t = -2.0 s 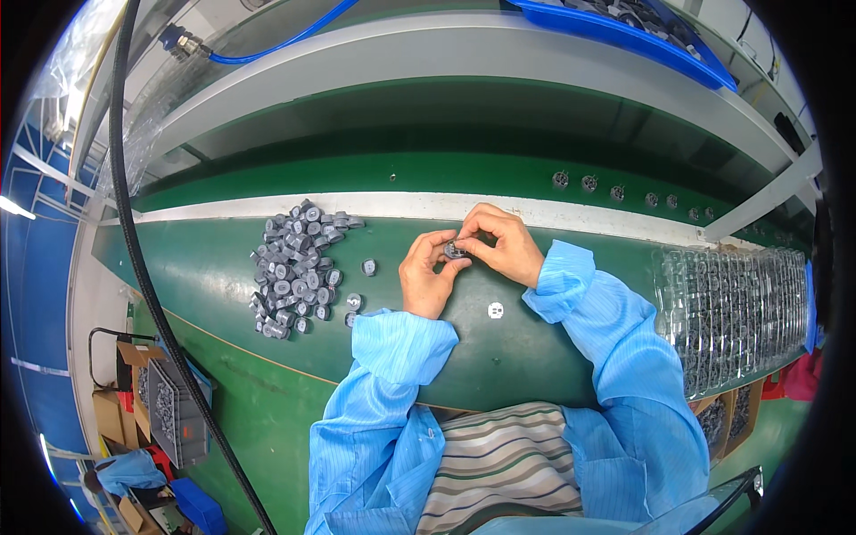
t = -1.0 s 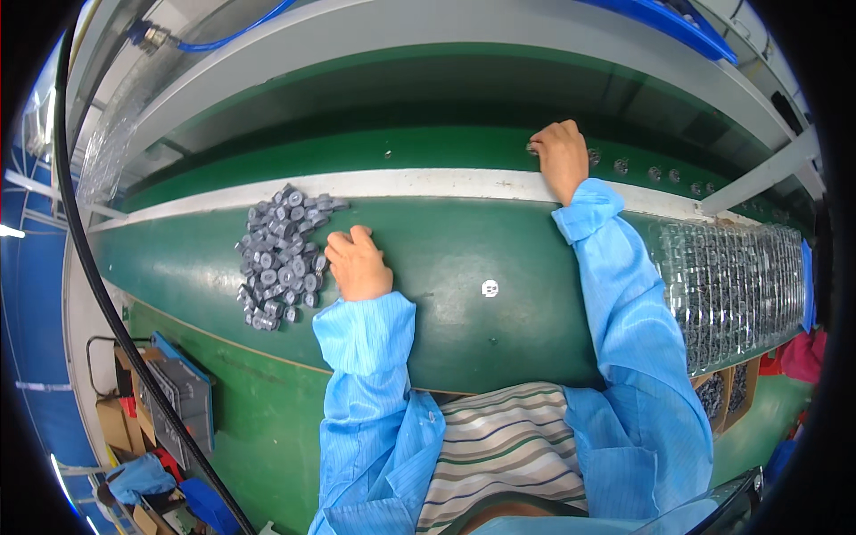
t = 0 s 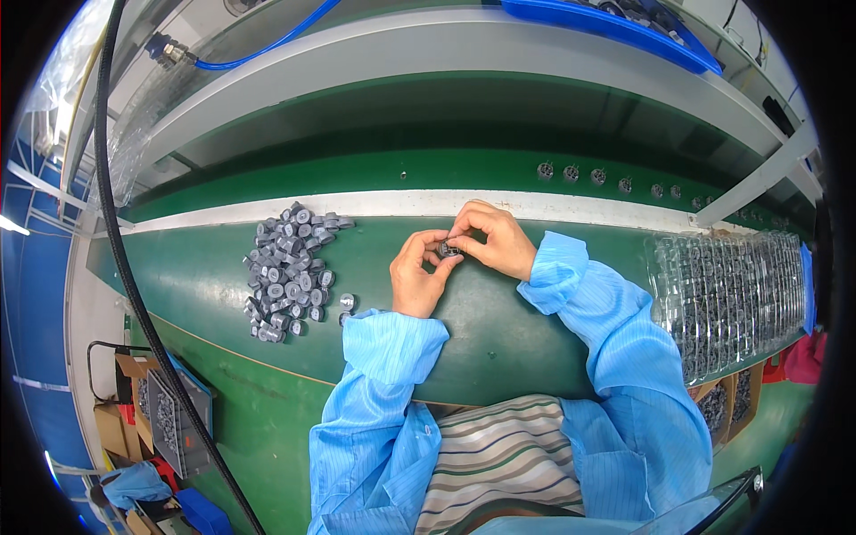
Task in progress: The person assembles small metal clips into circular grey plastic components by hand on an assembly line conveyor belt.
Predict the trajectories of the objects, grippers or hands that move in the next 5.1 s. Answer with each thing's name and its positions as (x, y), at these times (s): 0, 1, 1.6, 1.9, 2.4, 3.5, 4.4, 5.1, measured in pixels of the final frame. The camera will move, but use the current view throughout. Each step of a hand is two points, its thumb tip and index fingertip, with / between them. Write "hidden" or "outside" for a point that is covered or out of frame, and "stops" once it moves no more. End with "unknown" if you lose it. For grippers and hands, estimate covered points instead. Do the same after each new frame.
round grey plastic housing: (445, 250) (446, 260) (451, 254) (526, 172) (593, 196) stops
bunch of metal clips: hidden hidden hidden hidden hidden (677, 319) (609, 277) (473, 248)
left hand: (454, 258)/(442, 233) (432, 235)/(452, 245) (428, 238)/(432, 235) (411, 235)/(421, 225) (432, 238)/(443, 231) (451, 248)/(456, 238) (471, 259)/(472, 242) (432, 253)/(435, 225)
right hand: (454, 241)/(457, 236) (453, 253)/(458, 247) (445, 260)/(446, 250) (506, 172)/(507, 169) (528, 264)/(532, 247) (678, 322)/(684, 312) (613, 301)/(614, 285) (487, 288)/(480, 275)

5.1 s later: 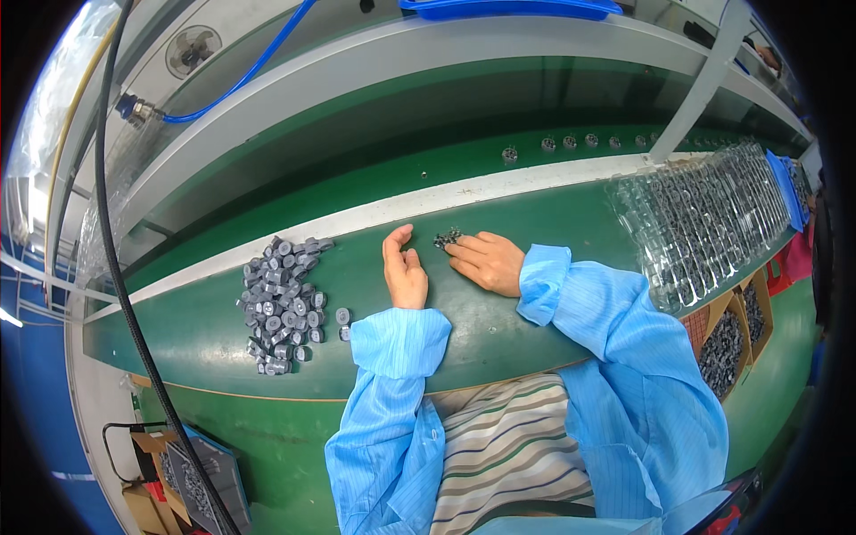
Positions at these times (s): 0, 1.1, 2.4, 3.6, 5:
bunch of metal clips: (448, 239) (449, 239) (436, 235) (414, 240) (422, 232)
bunch of metal clips: hidden (684, 279) (587, 241) (459, 232) (444, 236)
left hand: (412, 254)/(408, 227) (442, 261)/(426, 224) (454, 236)/(434, 209) (423, 258)/(400, 236) (428, 268)/(422, 243)
right hand: (470, 271)/(461, 261) (680, 281)/(687, 268) (594, 250)/(592, 232) (462, 241)/(460, 217) (677, 300)/(685, 290)

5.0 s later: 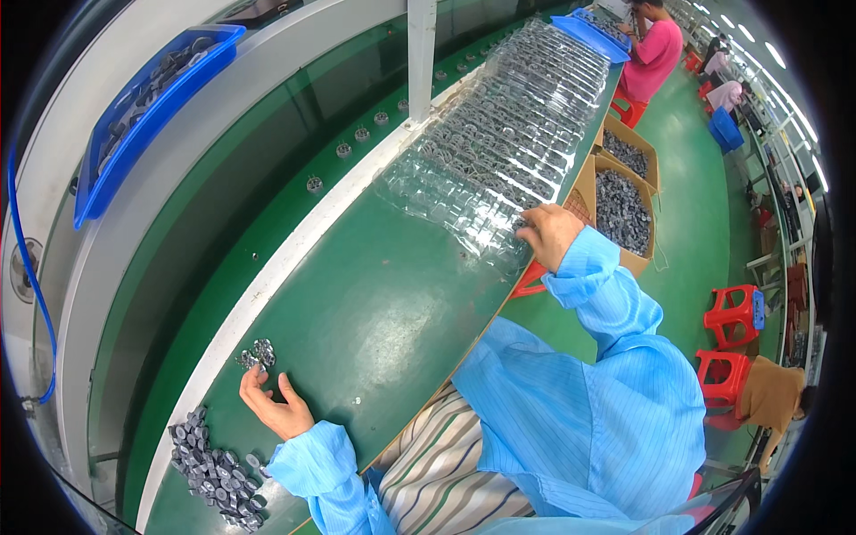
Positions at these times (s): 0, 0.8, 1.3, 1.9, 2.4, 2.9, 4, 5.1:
bunch of metal clips: (523, 223) (516, 221) (276, 306) (279, 329) (282, 323) (261, 334) hidden hidden
right hand: (521, 233)/(524, 218) (522, 226)/(521, 212) (306, 313)/(295, 308) (327, 366)/(309, 359) (300, 324)/(294, 312) (282, 333)/(276, 331) (301, 354)/(267, 311) (431, 150)/(440, 139)

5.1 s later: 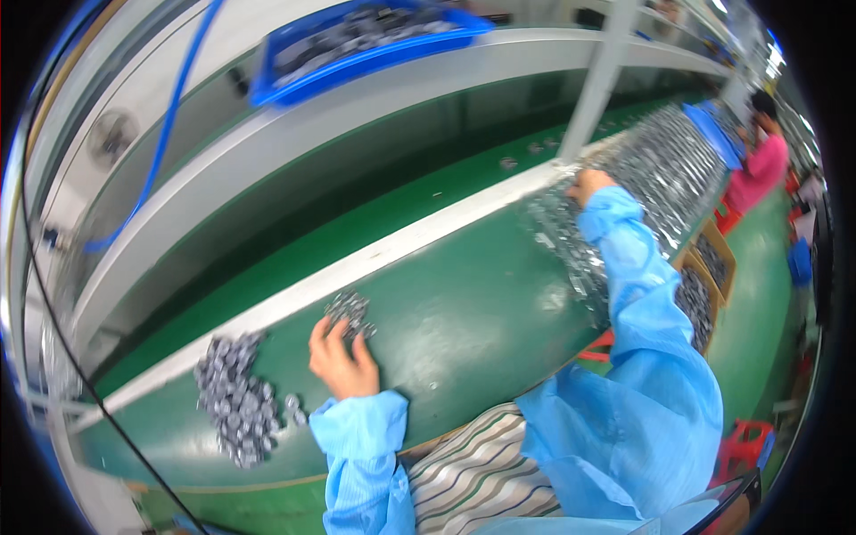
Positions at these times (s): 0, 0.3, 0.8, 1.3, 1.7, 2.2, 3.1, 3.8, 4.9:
bunch of metal clips: (572, 191) (589, 183) (584, 181) (496, 227) (381, 286) stops
round metal clip insert: hidden hidden hidden (471, 191) (433, 203) (410, 293) (396, 322) stops
bunch of metal clips: hidden hidden hidden hidden hidden hidden (578, 204) (585, 196) (407, 293)
right hand: (568, 193)/(578, 186) (588, 180)/(597, 172) (583, 175)/(594, 170) (408, 285)/(407, 278) (436, 205)/(442, 196) (416, 293)/(414, 283) (578, 203)/(578, 192) (586, 198)/(584, 185) (441, 314)/(418, 301)

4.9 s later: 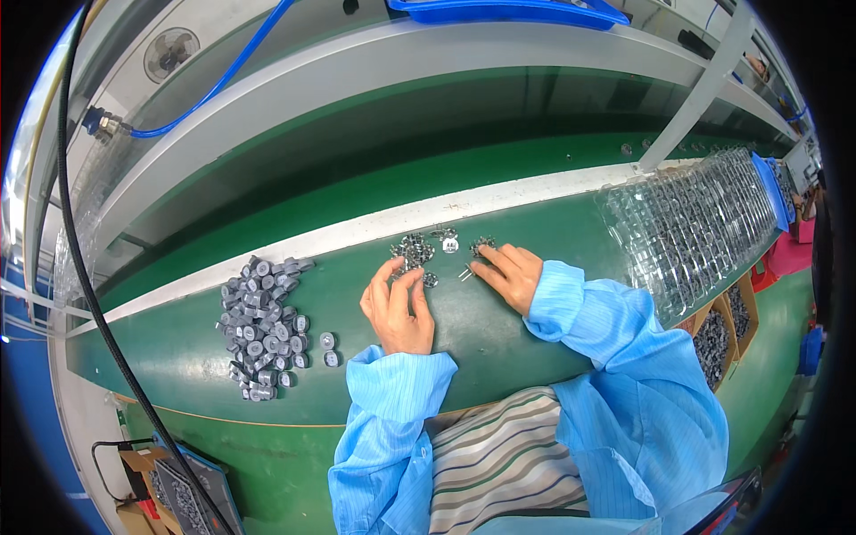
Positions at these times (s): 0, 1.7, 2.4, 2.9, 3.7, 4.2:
bunch of metal clips: (481, 250) (455, 258) stops
bunch of metal clips: hidden (662, 232) (657, 211) (475, 239) (488, 246) (488, 246)
left hand: (418, 286)/(419, 274) (417, 283)/(420, 273) (396, 296)/(406, 302) (407, 294)/(418, 300) (391, 305)/(401, 307) (392, 300)/(403, 303)
right hand: (504, 281)/(486, 262) (663, 231)/(659, 218) (651, 217)/(652, 201) (491, 252)/(485, 240) (578, 307)/(572, 282) (664, 255)/(667, 234)

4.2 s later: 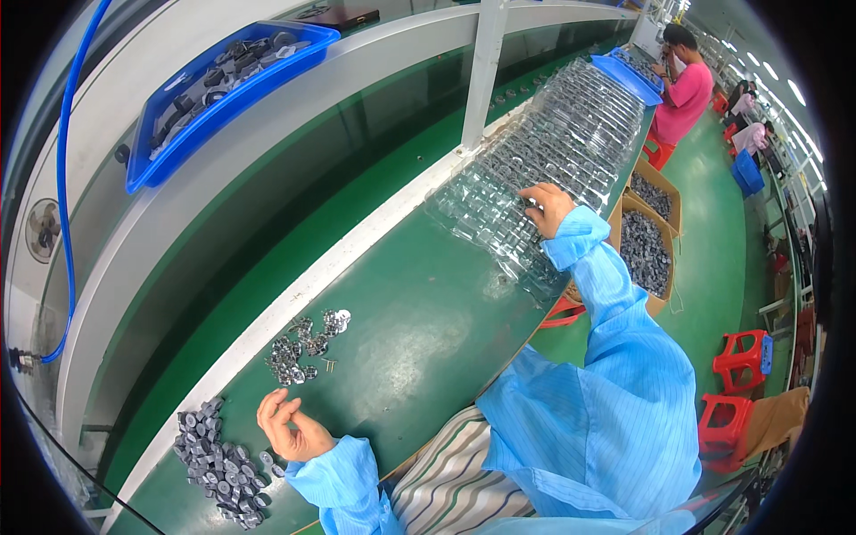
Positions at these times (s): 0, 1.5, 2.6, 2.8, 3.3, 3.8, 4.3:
bunch of metal clips: (527, 205) (517, 203) (448, 224) (347, 277) (314, 318) (320, 308) (320, 308)
left hand: (289, 407)/(296, 406) (298, 407)/(305, 404) (306, 404)/(313, 398) (306, 400)/(314, 398) (308, 399)/(317, 398) (305, 412)/(310, 405) (305, 405)/(313, 401)
right hand: (528, 214)/(520, 195) (528, 209)/(516, 203) (458, 221)/(453, 213) (365, 273)/(356, 268) (344, 316)/(325, 310) (433, 302)/(407, 295) (543, 222)/(533, 207)

